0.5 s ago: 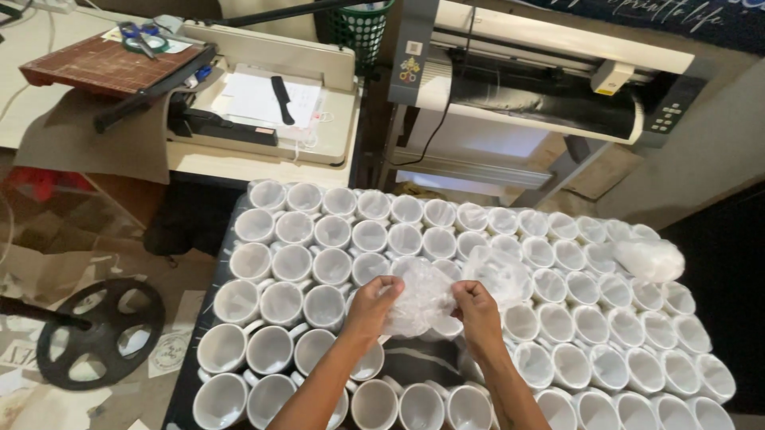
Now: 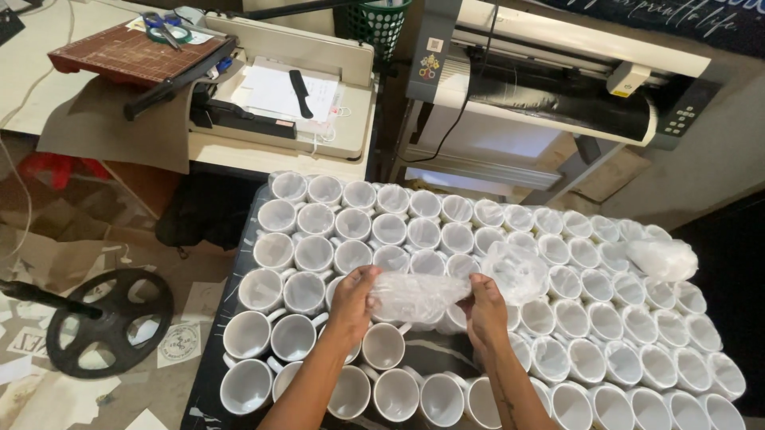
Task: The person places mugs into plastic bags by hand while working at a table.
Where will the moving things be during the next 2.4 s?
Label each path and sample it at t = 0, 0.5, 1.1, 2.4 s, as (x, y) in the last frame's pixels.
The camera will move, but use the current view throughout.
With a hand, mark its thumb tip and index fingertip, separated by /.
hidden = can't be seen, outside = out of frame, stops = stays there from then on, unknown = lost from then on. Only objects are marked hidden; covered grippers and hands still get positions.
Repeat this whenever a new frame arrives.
clear plastic bag: (418, 296) (429, 282) (421, 282) (405, 284)
left hand: (372, 271)/(377, 272) (395, 283)/(401, 272) (391, 309)/(408, 284) (360, 295)/(380, 266)
right hand: (476, 278)/(471, 277) (411, 308)/(419, 308) (417, 321)/(428, 276) (427, 298)/(431, 260)

